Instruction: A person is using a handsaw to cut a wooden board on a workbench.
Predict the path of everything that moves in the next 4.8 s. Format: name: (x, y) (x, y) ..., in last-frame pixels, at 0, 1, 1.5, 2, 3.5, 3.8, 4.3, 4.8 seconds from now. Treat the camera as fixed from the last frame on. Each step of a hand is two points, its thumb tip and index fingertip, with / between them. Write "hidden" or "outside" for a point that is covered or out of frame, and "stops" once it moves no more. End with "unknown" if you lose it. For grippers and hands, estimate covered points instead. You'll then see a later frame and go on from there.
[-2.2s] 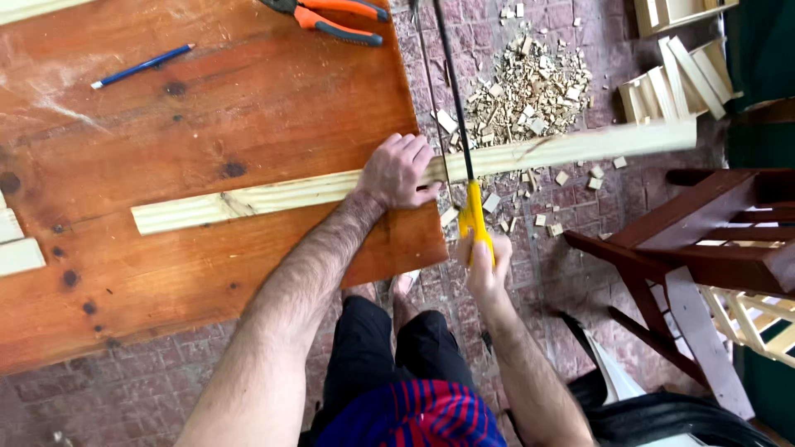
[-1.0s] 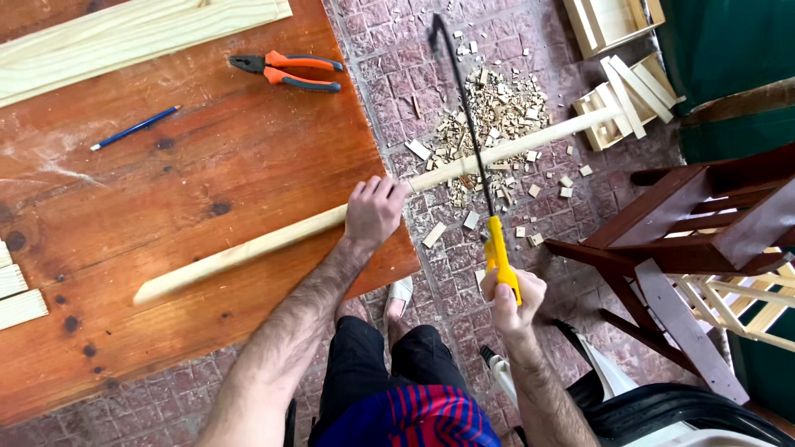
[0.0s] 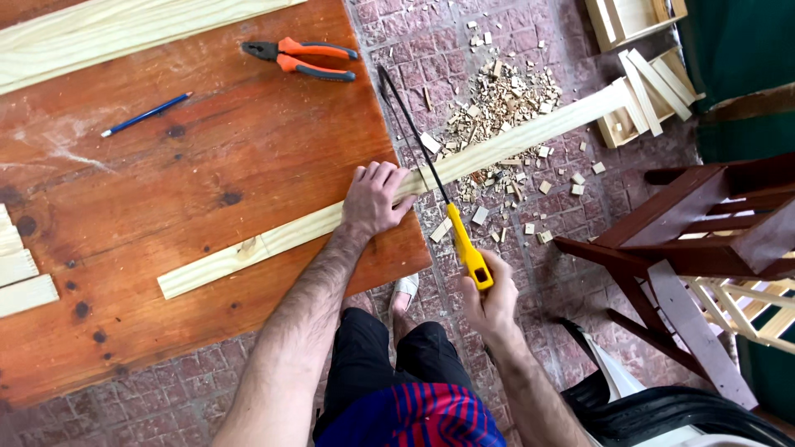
hacksaw with yellow handle: (441, 196) (415, 169) (399, 148) (425, 184) (427, 162) (421, 145) (417, 144) (422, 130)
long pale pine board with a knot: (400, 189) (390, 199) (394, 198) (388, 204) (400, 177) (393, 159) stops
left hand: (413, 198)/(404, 173) (414, 205)/(403, 180) (416, 205)/(402, 183) (417, 203)/(402, 183) (418, 187)/(400, 162) (409, 170)/(392, 132) (408, 165)/(392, 141) (409, 169)/(396, 146)
right hand: (467, 279)/(475, 257) (419, 175)/(425, 152) (402, 166)/(410, 148) (439, 207)/(443, 184) (459, 236)/(446, 265) (450, 215)/(441, 244) (455, 230)/(442, 253) (449, 207)/(444, 236)

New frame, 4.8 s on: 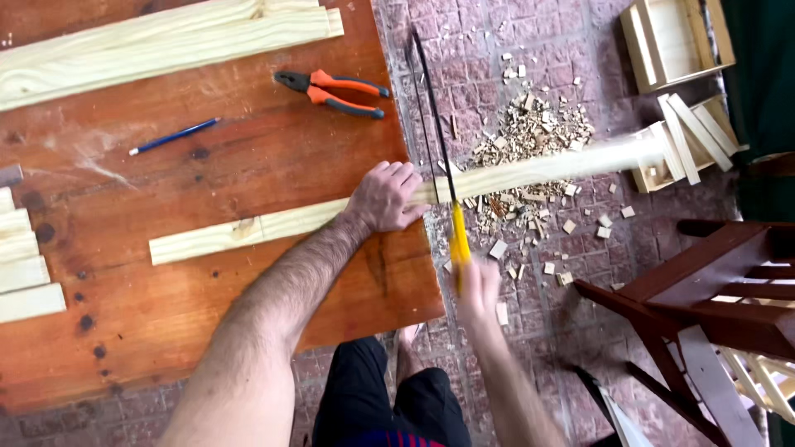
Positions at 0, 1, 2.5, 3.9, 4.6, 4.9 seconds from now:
hacksaw with yellow handle: (447, 180) (451, 203) (456, 208) (423, 152) (413, 149) (412, 156)
long pale pine board with a knot: (412, 196) (404, 198) (401, 200) (387, 200) stops
right hand: (469, 265)/(461, 295) (476, 294)/(454, 314) (485, 281)/(495, 264) (437, 219)/(445, 198) (422, 209)/(430, 190) (433, 224)/(433, 205)

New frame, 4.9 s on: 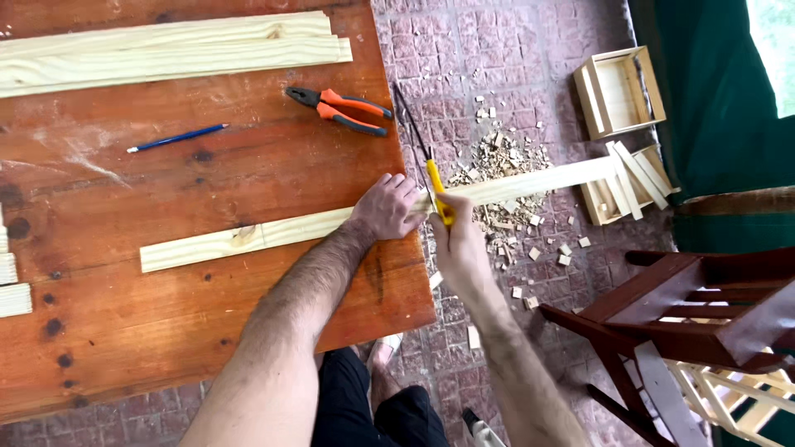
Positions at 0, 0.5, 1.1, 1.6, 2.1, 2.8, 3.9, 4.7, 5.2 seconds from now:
hacksaw with yellow handle: (427, 164) (456, 197) (445, 192) (447, 220) (452, 238) (448, 208) (446, 189) (450, 196) (463, 249)
long pale pine board with a knot: (388, 212) (390, 207) (388, 216) (393, 215) (403, 214) (407, 206) (403, 211) (403, 209) (402, 217)
right hand: (443, 225)/(443, 209) (463, 234)/(466, 217) (459, 228)/(462, 211) (475, 294)/(471, 279) (482, 311)/(466, 338) (472, 291)/(455, 315) (471, 263)/(454, 293) (470, 266)/(454, 303) (491, 305)/(477, 343)

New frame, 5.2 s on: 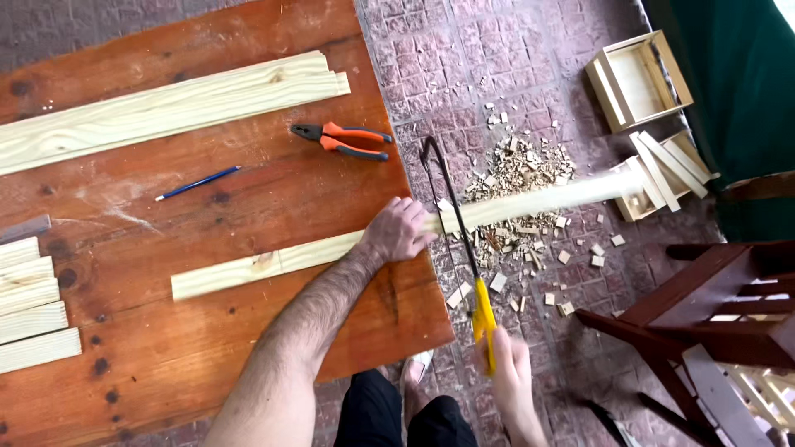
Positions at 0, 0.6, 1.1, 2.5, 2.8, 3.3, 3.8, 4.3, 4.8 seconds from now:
hacksaw with yellow handle: (466, 261) (458, 226) (418, 179) (437, 194) (441, 198) (425, 188) (424, 188) (436, 203) (438, 218)
long pale pine board with a knot: (407, 231) (398, 231) (392, 229) (394, 229) (395, 228) (398, 232) (391, 230) (394, 228) (396, 226)
right hand: (499, 316)/(488, 357) (502, 276)/(502, 240) (433, 180)/(436, 181) (420, 179)/(427, 166) (437, 193)/(447, 181) (412, 184)/(425, 170) (425, 200)/(439, 189) (448, 227)/(459, 212) (450, 244)/(453, 222)

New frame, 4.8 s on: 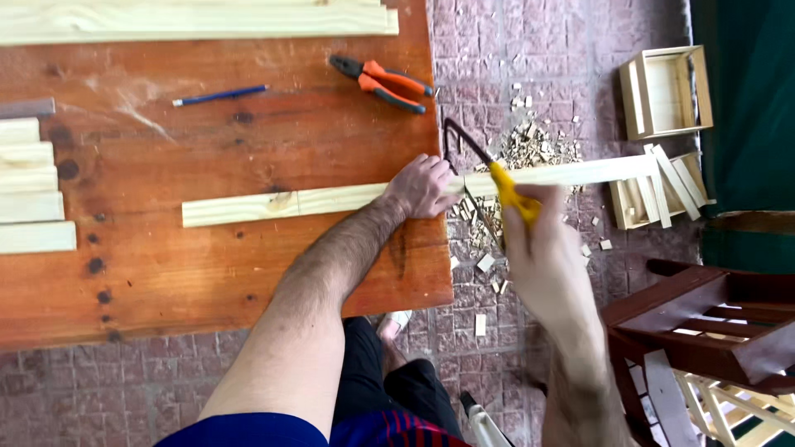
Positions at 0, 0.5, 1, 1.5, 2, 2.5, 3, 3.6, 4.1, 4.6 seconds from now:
hacksaw with yellow handle: (487, 184) (478, 172) (494, 184) (524, 216) (637, 297) (593, 367) (478, 336) (335, 229) (336, 203) (327, 204)
long pale pine board with a knot: (420, 191) (422, 199) (353, 202) (327, 204) (329, 200) (332, 202) (231, 227) (29, 225) outside (9, 100)
left hand: (457, 201)/(445, 182) (457, 204)/(448, 187) (459, 203)/(446, 185) (458, 201)/(446, 183) (454, 202)/(448, 178) (463, 202)/(459, 171) (372, 191)/(341, 144) (175, 166)/(105, 85) (148, 131)/(86, 50) (35, 121)/outside
right hand: (494, 211)/(500, 190) (481, 196)/(490, 178) (525, 206)/(530, 191) (584, 240)/(583, 222) (725, 396)/(683, 413) outside outside (359, 330)/(367, 310) (340, 247)/(348, 241) (137, 158)/(125, 61)

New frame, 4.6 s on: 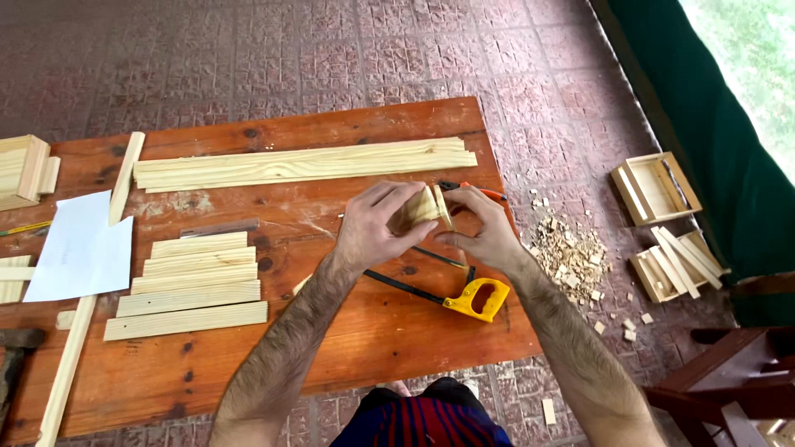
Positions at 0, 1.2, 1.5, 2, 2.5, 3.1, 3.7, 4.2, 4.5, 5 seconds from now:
long pale pine board with a knot: (400, 215) (386, 259) (444, 227) (421, 221) (417, 257) (302, 332) (312, 343) (298, 347) (302, 329) (307, 316)
shorter pale pine slat: hidden hidden hidden hidden hidden (521, 237) (485, 253) (482, 260) (478, 261) (472, 260)
left hand: (433, 221)/(425, 188) (476, 232)/(473, 192) (481, 226)/(482, 186) (431, 235)/(427, 202) (423, 271)/(415, 247) (416, 293)/(407, 271) (404, 275)/(396, 268) (404, 259)/(394, 275) (396, 256)/(392, 262) (390, 261)/(390, 240)
right hand: (432, 240)/(437, 196) (450, 256)/(457, 222) (476, 246)/(463, 206) (465, 225)/(455, 195) (436, 264)/(432, 240) (436, 274)/(431, 256) (413, 253)/(433, 260) (411, 248)/(431, 263) (408, 244)/(430, 263) (403, 269)/(424, 258)

